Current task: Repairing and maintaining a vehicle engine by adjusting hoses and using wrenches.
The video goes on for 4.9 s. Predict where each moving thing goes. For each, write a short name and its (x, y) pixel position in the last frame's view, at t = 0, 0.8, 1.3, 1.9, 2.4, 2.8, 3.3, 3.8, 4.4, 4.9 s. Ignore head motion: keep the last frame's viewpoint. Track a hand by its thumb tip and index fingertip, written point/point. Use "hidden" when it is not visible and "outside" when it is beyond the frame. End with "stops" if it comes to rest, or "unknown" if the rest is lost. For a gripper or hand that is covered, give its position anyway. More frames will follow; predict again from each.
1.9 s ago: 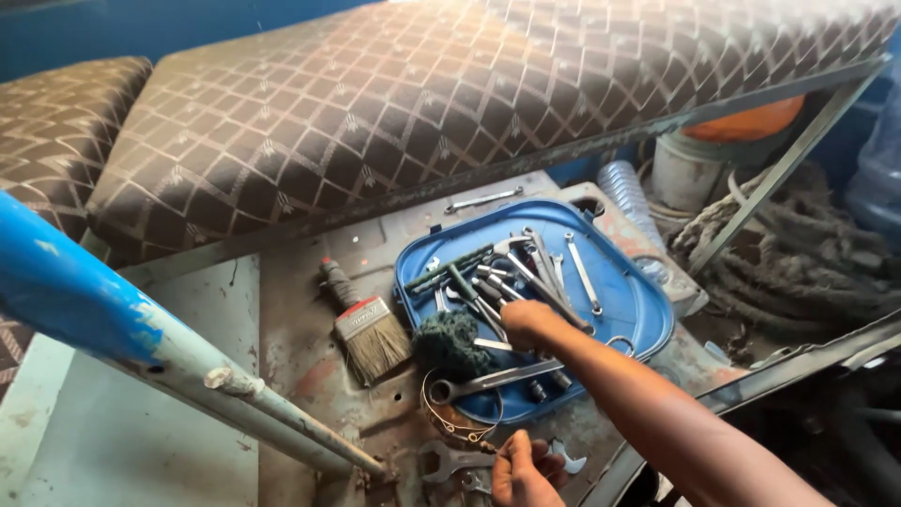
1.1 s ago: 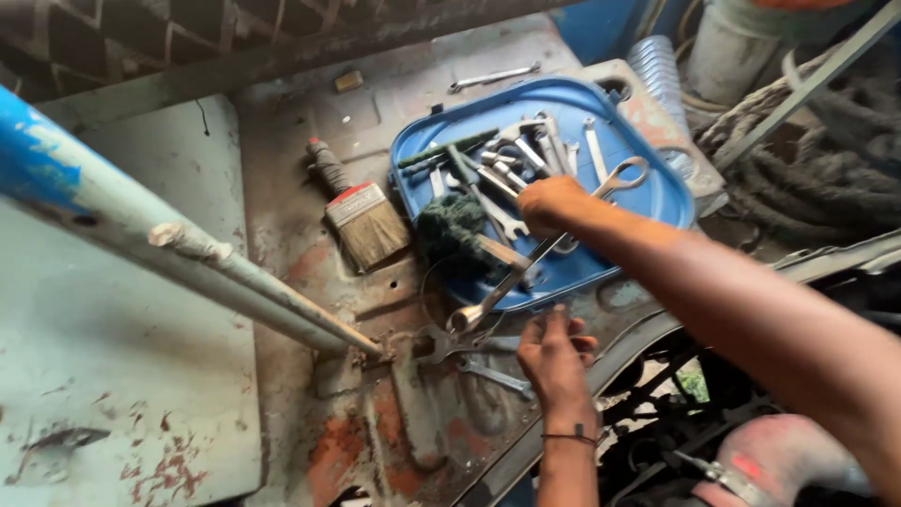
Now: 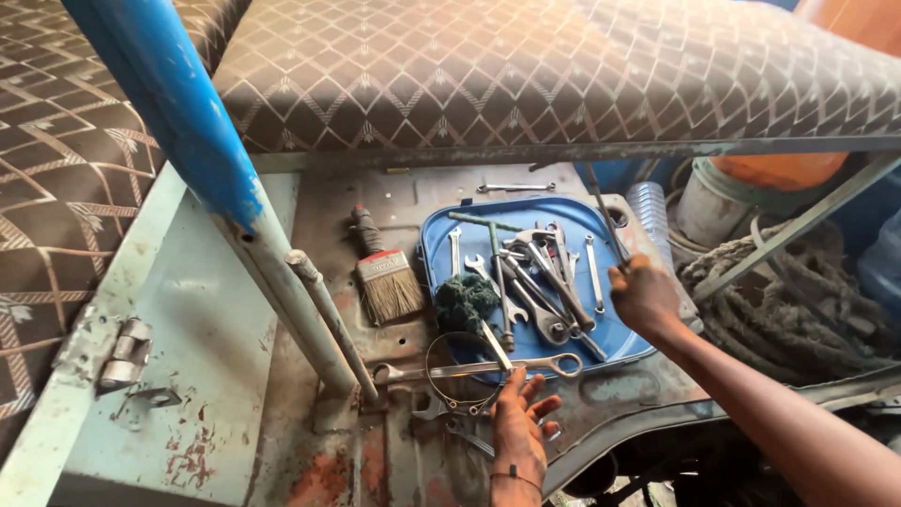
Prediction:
blue T-handle socket wrench: (608, 225) (618, 460) outside outside outside outside outside outside outside outside
left hand: (517, 367)/(525, 372) (663, 499)/(659, 496) outside outside outside outside outside outside outside outside
right hand: (613, 270)/(628, 273) outside outside outside outside outside outside outside outside outside

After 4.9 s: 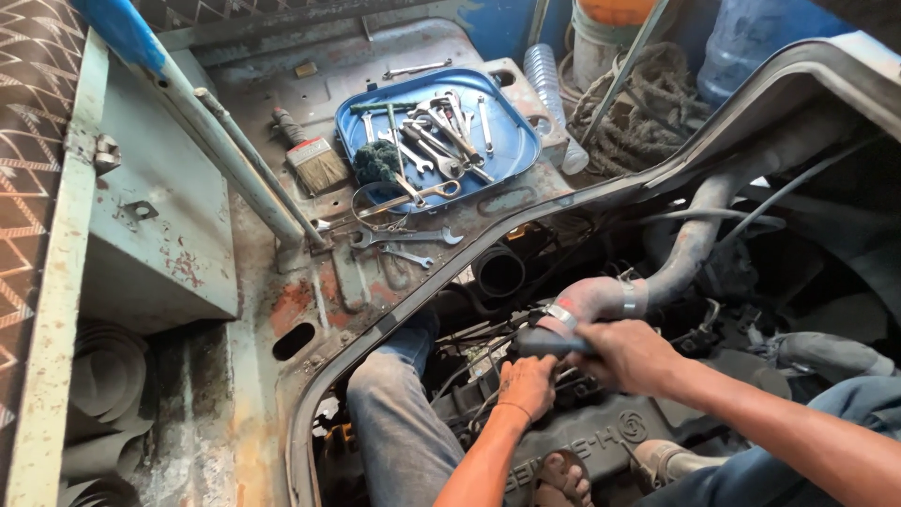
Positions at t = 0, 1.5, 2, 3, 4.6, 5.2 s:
blue T-handle socket wrench: (572, 346) (578, 320) (581, 318) (550, 322) (630, 361) (643, 336)
left hand: (547, 376)/(552, 368) (555, 339)/(558, 288) (563, 321)/(561, 303) (612, 367)/(587, 327) (613, 366)/(604, 369) (631, 363)/(618, 364)
right hand: (572, 362)/(585, 350) (567, 344)/(593, 334) (593, 330)/(596, 331) (572, 356)/(561, 325) (610, 440)/(606, 439) (633, 375)/(635, 369)

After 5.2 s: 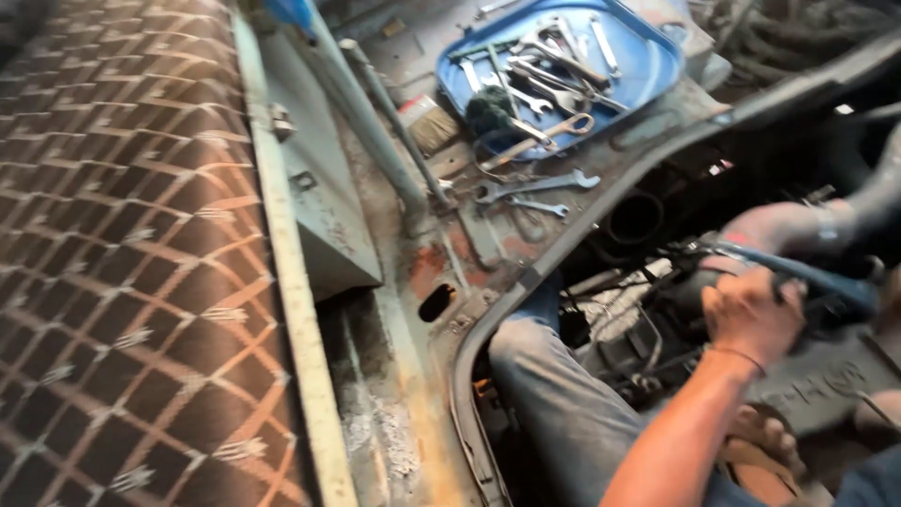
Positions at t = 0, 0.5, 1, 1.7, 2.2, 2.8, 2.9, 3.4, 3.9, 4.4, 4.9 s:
blue T-handle socket wrench: (795, 273) (785, 286) (788, 273) (792, 274) (794, 282) (717, 304) (735, 307) (694, 268) (760, 233) (774, 216) (777, 212)
left hand: (801, 300)/(780, 303) (783, 293)/(759, 295) (779, 290)/(755, 282) (783, 289)/(766, 278) (756, 297)/(740, 284) (725, 310)/(718, 297) (728, 314)/(713, 301) (647, 324)/(645, 309) (659, 342)/(644, 327) (660, 344)/(647, 336) (645, 340)/(637, 335)
right hand: (773, 320)/(773, 313) (839, 379)/(814, 382) (879, 285)/(837, 241) (832, 251)/(774, 230) (849, 351)/(826, 354) (794, 317)/(746, 314) (777, 289)/(750, 276) (750, 276)/(749, 274) (768, 245)/(765, 246) (769, 225)/(777, 233) (768, 222)/(786, 231)

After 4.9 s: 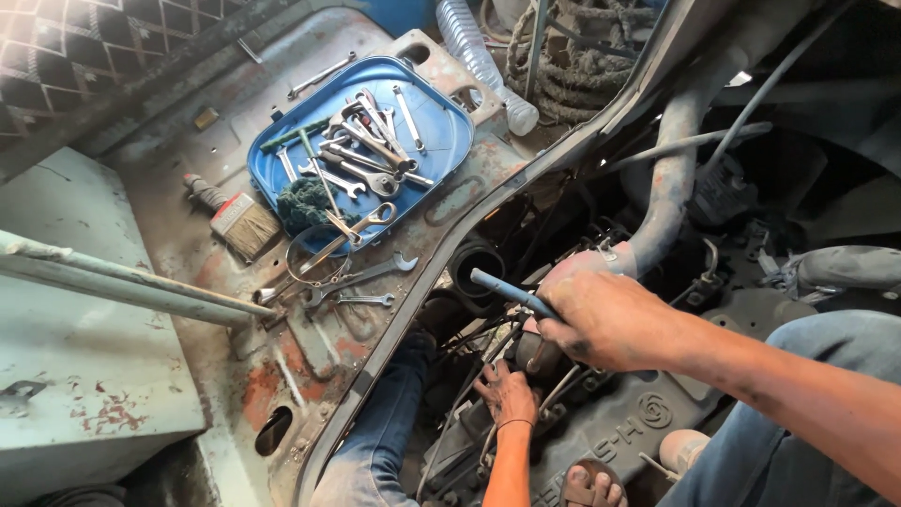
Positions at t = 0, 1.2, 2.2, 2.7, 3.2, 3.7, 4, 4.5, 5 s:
blue T-handle socket wrench: (543, 310) (565, 294) (562, 302) (613, 311) (571, 275) (594, 337) (618, 354) (594, 310) (661, 309)
small dark bolt: hidden (365, 334) (342, 367) stops
left hand: (530, 391)/(522, 387) (376, 347)/(369, 329) (529, 305)/(479, 260) (644, 371)/(584, 296) (671, 340)/(580, 284) (603, 327)/(599, 338) (634, 344)/(619, 329) (625, 330)/(616, 338) (636, 336)/(640, 330)
right hand: (533, 327)/(559, 325) (559, 311)/(548, 289) (573, 316)/(583, 302) (637, 311)/(576, 274) (595, 302)/(547, 247) (643, 384)/(654, 342) (607, 386)/(575, 375) (608, 352)/(580, 318) (646, 397)/(646, 388)

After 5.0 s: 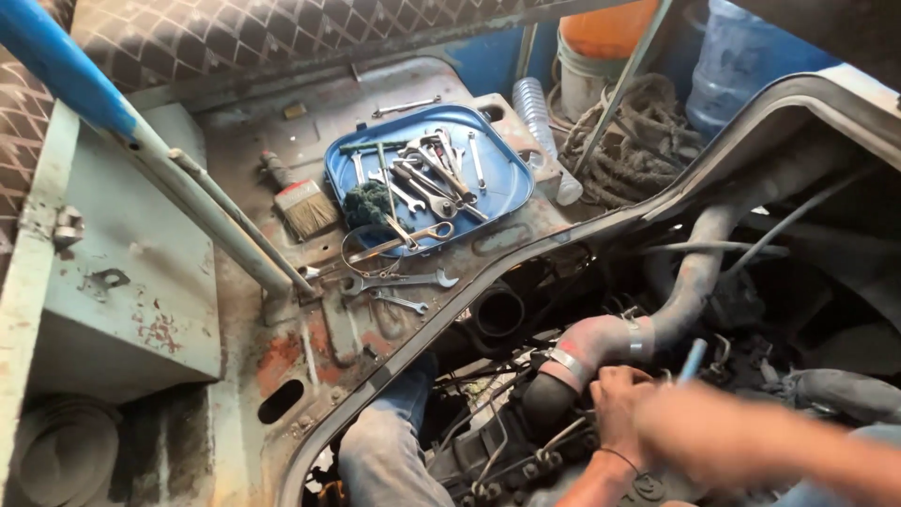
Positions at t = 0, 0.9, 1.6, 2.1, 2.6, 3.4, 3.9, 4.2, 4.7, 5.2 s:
blue T-handle socket wrench: (684, 375) (648, 384) (632, 373) (631, 383) (616, 380) (580, 393) (655, 338) (708, 299) (715, 285) (720, 289)
left hand: (655, 395)/(658, 391) (641, 376)/(631, 381) (635, 379)/(626, 384) (632, 380)/(636, 371) (638, 376)/(623, 372) (599, 396)/(598, 375) (565, 412)/(579, 387) (574, 429)/(583, 412) (574, 426)/(607, 408) (571, 439)/(582, 423)
right hand: (659, 446)/(660, 439) (717, 426)/(704, 412) (706, 397)/(686, 387) (641, 403)/(628, 404) (654, 376)/(644, 354) (615, 411)/(611, 394) (659, 355)/(626, 338) (702, 312)/(709, 307) (705, 290)/(722, 299) (711, 297)/(730, 314)

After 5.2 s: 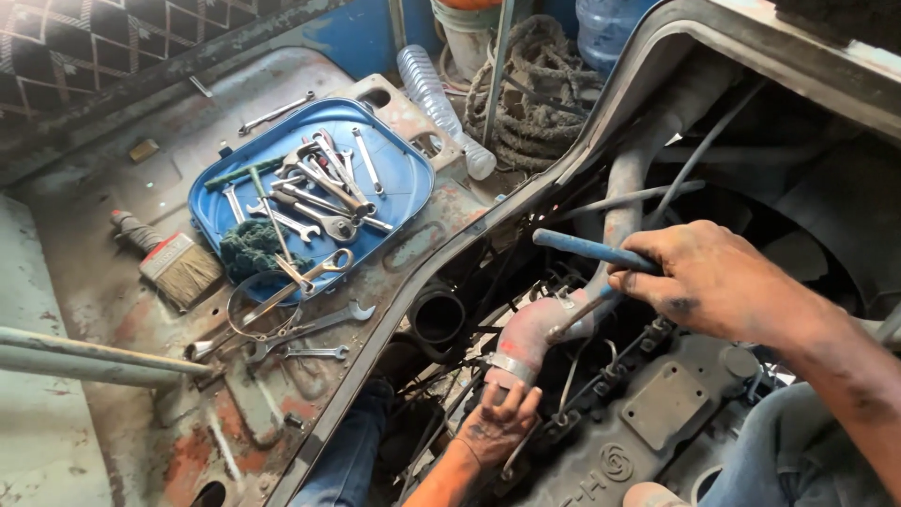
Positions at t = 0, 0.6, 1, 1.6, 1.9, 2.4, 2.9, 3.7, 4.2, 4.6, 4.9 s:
blue T-handle socket wrench: (617, 268) (620, 275) (560, 293) (449, 362) (449, 367) (453, 378) (450, 380) (474, 391) (472, 373) (472, 368) (463, 381)
small dark bolt: hidden (294, 417) (284, 417) (265, 416) stops
left hand: (524, 427)/(531, 408) (312, 419)/(304, 405) (322, 389)/(322, 375) (475, 397)/(471, 397) (466, 400)/(461, 386) (469, 414)/(440, 378) (469, 386)/(429, 393) (475, 396)/(444, 376) (495, 392)/(509, 379) (488, 360)/(481, 361) (500, 348)/(476, 359)
right hand: (607, 281)/(633, 292) (626, 294)/(633, 284) (561, 322)/(566, 318) (450, 383)/(462, 377) (453, 392)/(469, 375) (461, 392)/(479, 371) (455, 376)/(481, 369) (488, 411)/(473, 357) (456, 270)/(464, 307) (383, 318)/(410, 320) (388, 432)/(405, 398)

